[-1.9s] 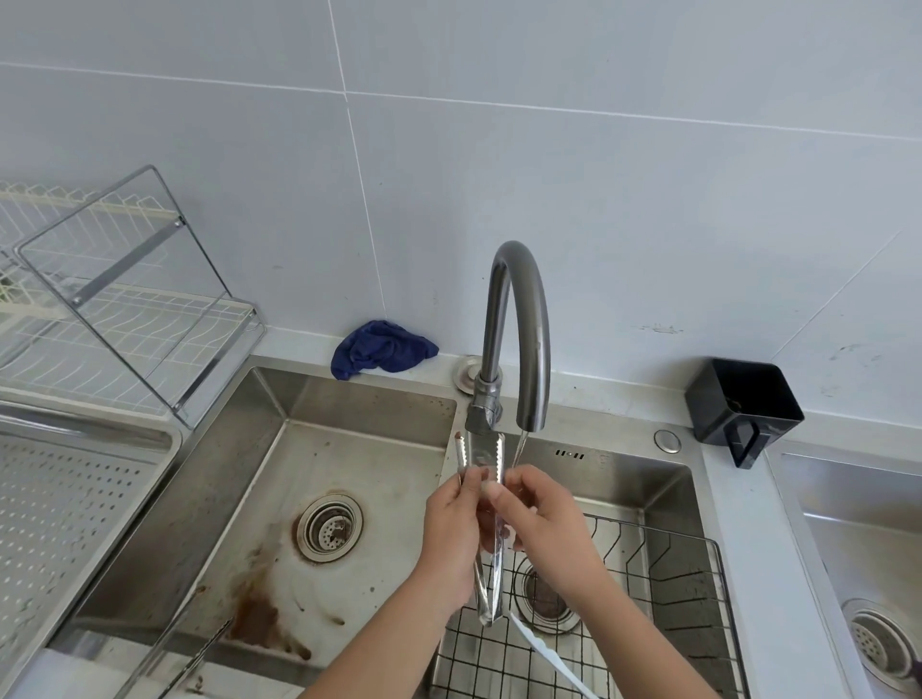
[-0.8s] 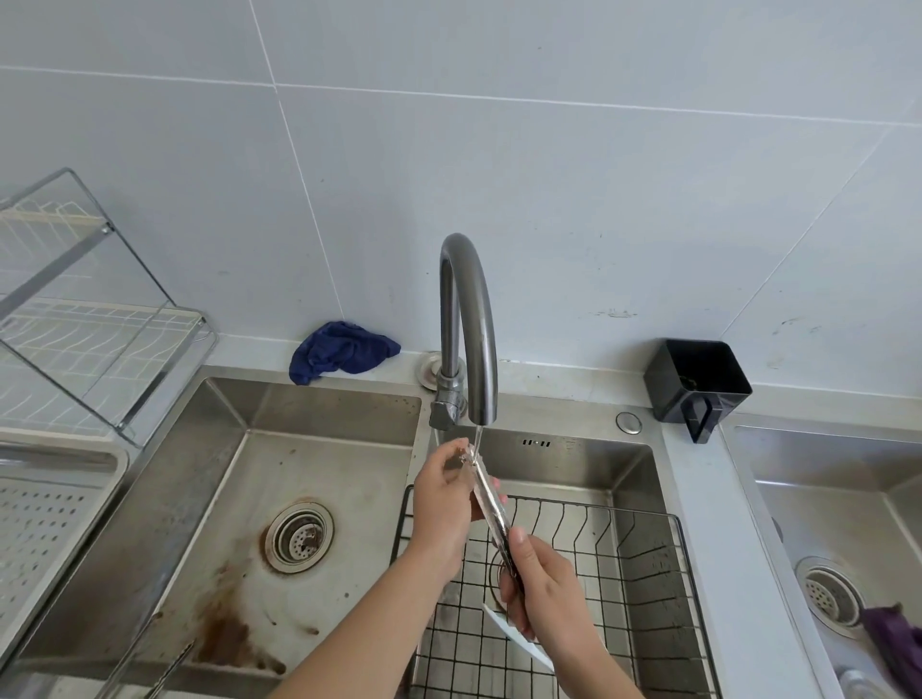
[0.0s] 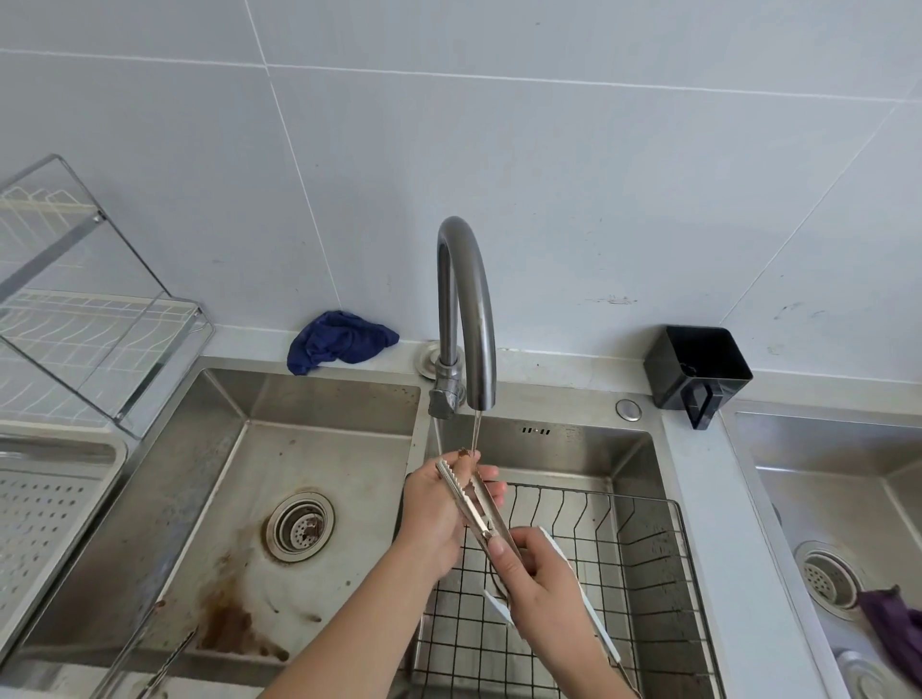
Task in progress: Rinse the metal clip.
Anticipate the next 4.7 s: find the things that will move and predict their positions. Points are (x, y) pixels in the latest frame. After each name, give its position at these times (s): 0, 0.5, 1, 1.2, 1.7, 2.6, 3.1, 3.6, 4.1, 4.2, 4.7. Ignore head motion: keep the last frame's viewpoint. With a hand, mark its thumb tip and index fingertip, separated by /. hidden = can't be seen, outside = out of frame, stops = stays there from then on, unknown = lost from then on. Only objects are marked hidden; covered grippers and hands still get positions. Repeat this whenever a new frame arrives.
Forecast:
metal tongs: (487, 530) (485, 533) (481, 532) (487, 535) (484, 557) (480, 555) (463, 533) (452, 566) (488, 524) (480, 526) (472, 512)
left hand: (472, 465)/(477, 461) (466, 453)/(477, 467) (461, 444)/(475, 456) (477, 471)/(482, 455) (465, 483)/(480, 472) (474, 471)/(478, 474) (458, 471)/(458, 465) (436, 473)/(473, 492) (461, 448)/(476, 488) (440, 436)/(469, 478) (470, 425)/(493, 435)
right hand: (493, 540)/(491, 551) (493, 541)/(491, 553) (486, 539)/(487, 553) (495, 537)/(492, 556) (488, 549)/(484, 575) (483, 519)/(488, 566) (457, 507)/(440, 540) (471, 448)/(461, 470) (473, 415)/(462, 457) (465, 428)/(450, 448) (467, 412)/(454, 430)

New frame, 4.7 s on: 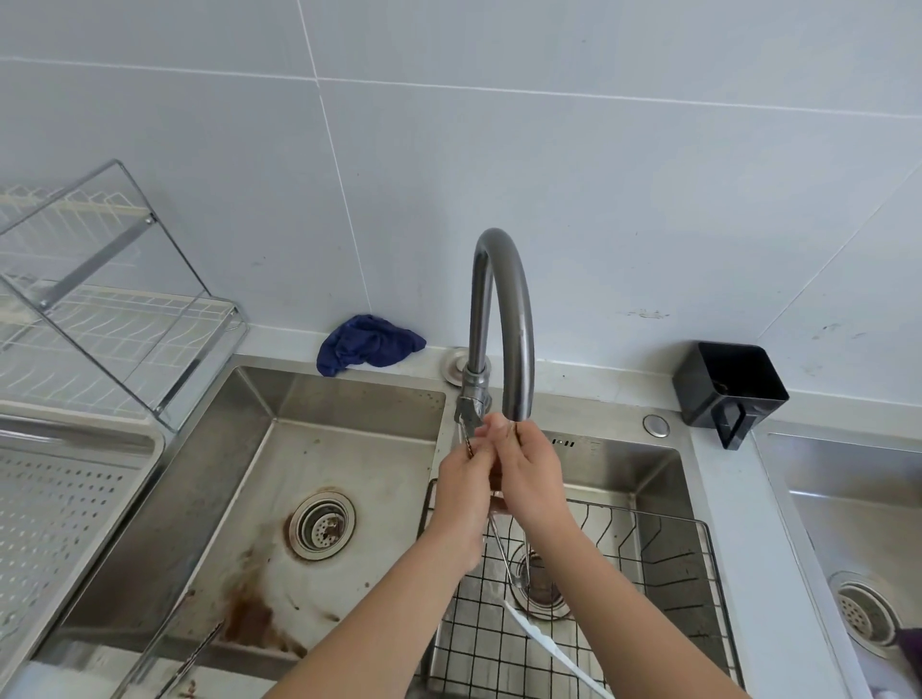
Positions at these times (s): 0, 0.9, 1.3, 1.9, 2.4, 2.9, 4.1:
metal tongs: (498, 522) (421, 530) (433, 519) (478, 497) (503, 497) (490, 487) (487, 450)
left hand: (498, 434)/(521, 445) (421, 536)/(410, 562) (435, 519)/(422, 547) (495, 488)/(501, 492) (508, 454)/(522, 474) (488, 460)/(505, 517) (469, 433)/(503, 465)
right hand: (496, 421)/(482, 438) (489, 488)/(472, 483) (494, 478)/(487, 475) (515, 449)/(510, 440) (499, 429)/(483, 428) (493, 420)/(495, 431) (458, 393)/(466, 390)

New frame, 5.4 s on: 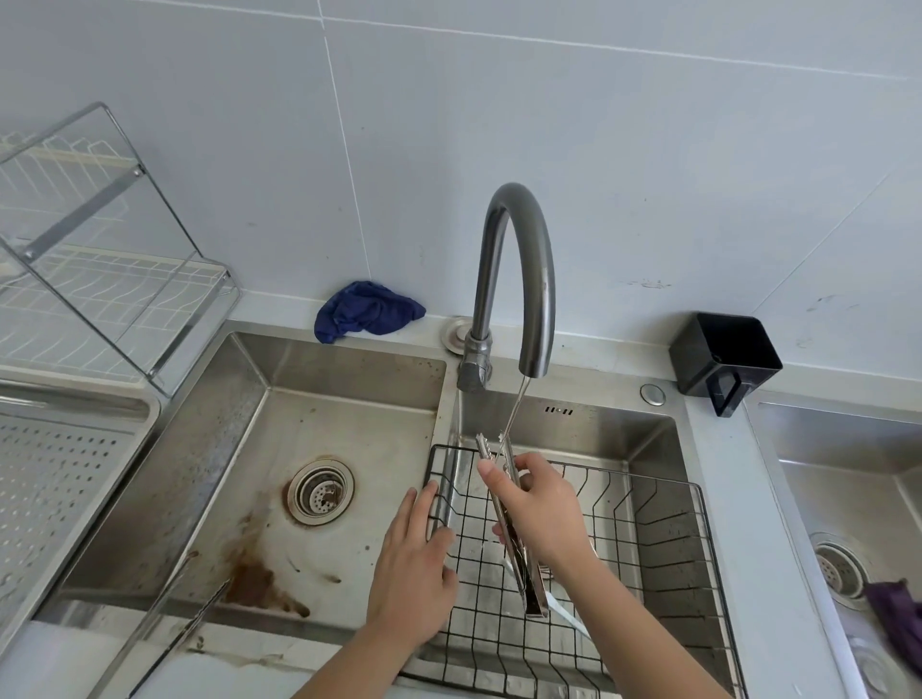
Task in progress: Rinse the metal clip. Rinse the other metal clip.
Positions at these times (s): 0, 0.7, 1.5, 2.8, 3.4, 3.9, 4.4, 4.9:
metal tongs: (513, 530) (601, 569) (623, 614) (602, 557) stops
metal tongs: (138, 663) (138, 663) (138, 663) outside (294, 634) (465, 598) (481, 528) (472, 513)
left hand: (441, 566)/(450, 551) (446, 567)/(451, 555) (445, 562)/(449, 526) (182, 636)/(150, 633) (333, 536)/(323, 518) (449, 516)/(478, 532) (487, 512)/(506, 502) (474, 518)/(494, 502)
right hand: (483, 459)/(502, 475) (545, 524)/(586, 534) (544, 580)/(561, 552) (466, 594)/(482, 556) (475, 589)/(487, 560) (477, 461)/(470, 490) (500, 463)/(489, 483) (489, 466)/(474, 467)

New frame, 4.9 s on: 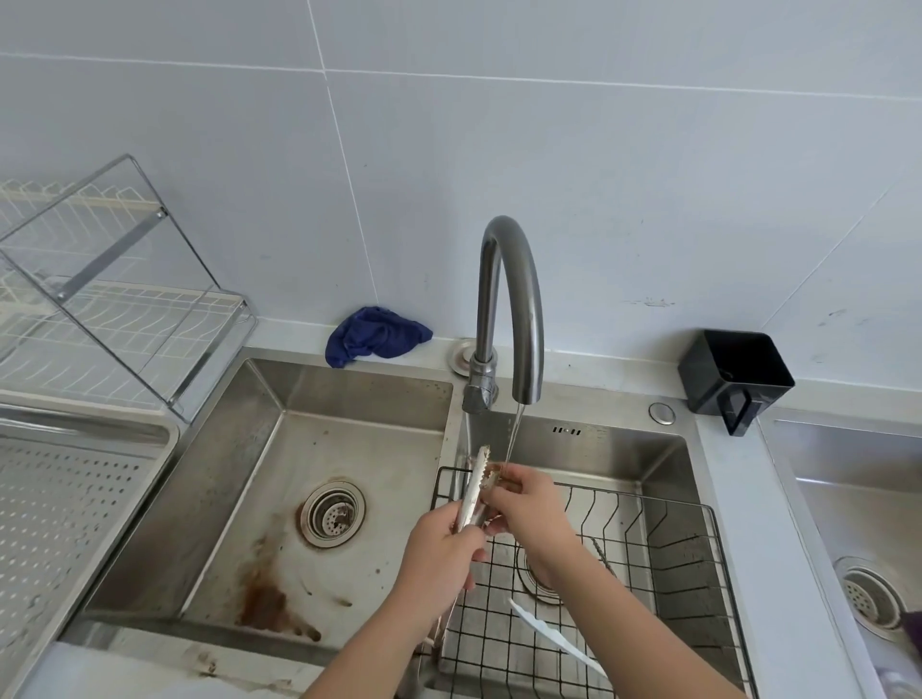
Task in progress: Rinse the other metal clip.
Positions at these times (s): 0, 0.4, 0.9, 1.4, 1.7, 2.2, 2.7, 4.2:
metal tongs: (460, 540) (464, 540) (464, 532) (466, 541) (461, 541) (471, 541) (485, 516) (483, 505)
left hand: (478, 541)/(497, 526) (482, 544)/(493, 539) (481, 536)/(498, 525) (479, 545)/(487, 538) (476, 547)/(491, 538) (474, 493)/(493, 518) (476, 462)/(496, 489) (472, 471)/(496, 496)
right hand: (494, 489)/(478, 489) (502, 481)/(492, 496) (497, 479)/(487, 479) (507, 480)/(488, 488) (498, 480)/(478, 486) (502, 439)/(490, 465) (493, 451)/(494, 437) (499, 441)/(482, 468)

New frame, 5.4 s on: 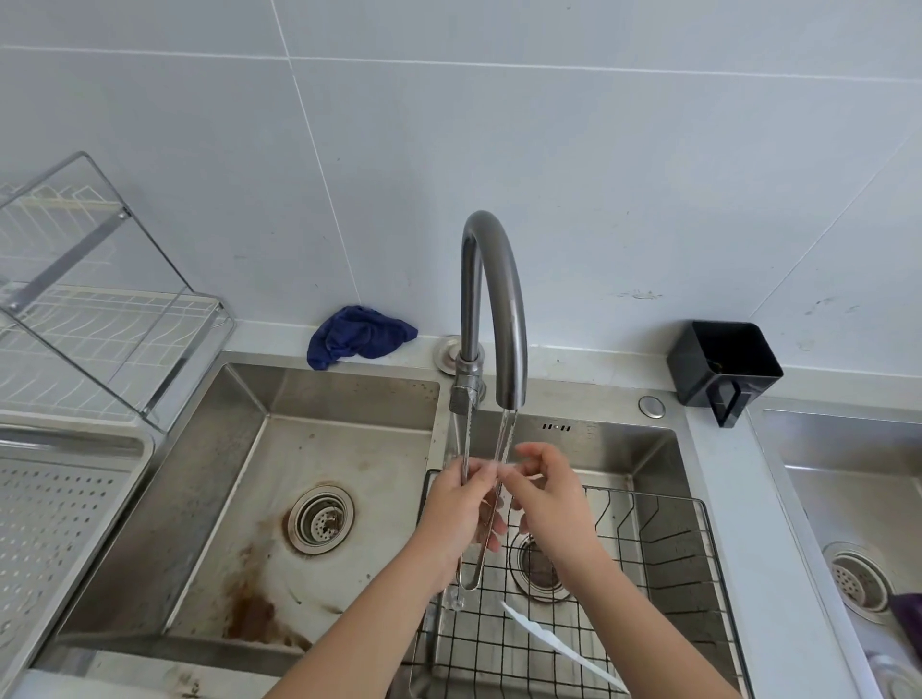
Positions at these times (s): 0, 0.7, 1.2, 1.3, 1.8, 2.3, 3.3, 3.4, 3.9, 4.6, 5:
metal tongs: (481, 504) (433, 523) (439, 532) (438, 534) (441, 533) (458, 533) (483, 512) (479, 503) (466, 496) (436, 525) (430, 526)
left hand: (492, 468)/(502, 478) (445, 522)/(456, 522) (439, 529)/(455, 487) (432, 551)/(449, 501) (426, 563)/(443, 509) (466, 507)/(469, 521) (473, 450)/(506, 490) (467, 444)/(498, 486) (475, 459)/(471, 484) (447, 519)/(453, 483) (440, 518)/(445, 483)
right hand: (499, 471)/(503, 455) (481, 468)/(465, 473) (490, 474)/(474, 469) (485, 472)/(470, 468) (483, 466)/(469, 470) (491, 436)/(480, 463) (500, 422)/(485, 446) (489, 429)/(484, 450) (491, 442)/(484, 428) (488, 468)/(481, 464) (484, 475)/(473, 465)

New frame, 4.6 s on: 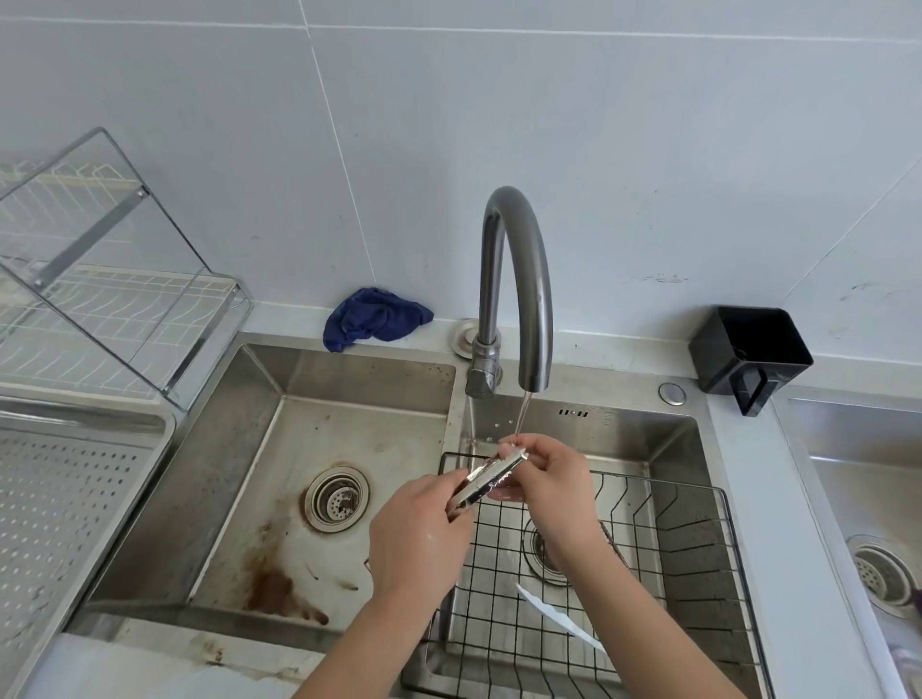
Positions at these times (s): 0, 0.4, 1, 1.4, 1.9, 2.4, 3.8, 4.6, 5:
metal tongs: (452, 507) (446, 508) (490, 493) (511, 471) (502, 463) (522, 465) (533, 439) (506, 429) (577, 539)
left hand: (464, 502)/(469, 466) (457, 500)/(462, 466) (516, 440)/(519, 479) (532, 406)/(549, 428) (517, 458)/(544, 437) (503, 397)/(542, 424) (488, 408)/(515, 428) (474, 550)/(471, 508) (474, 550)/(473, 508)
right hand: (505, 452)/(498, 447) (501, 459)/(490, 449) (514, 426)/(517, 432) (518, 409)/(510, 400) (530, 424)/(516, 399) (532, 445)/(510, 431) (524, 458)/(526, 436) (480, 438)/(497, 419) (555, 551)/(571, 493)

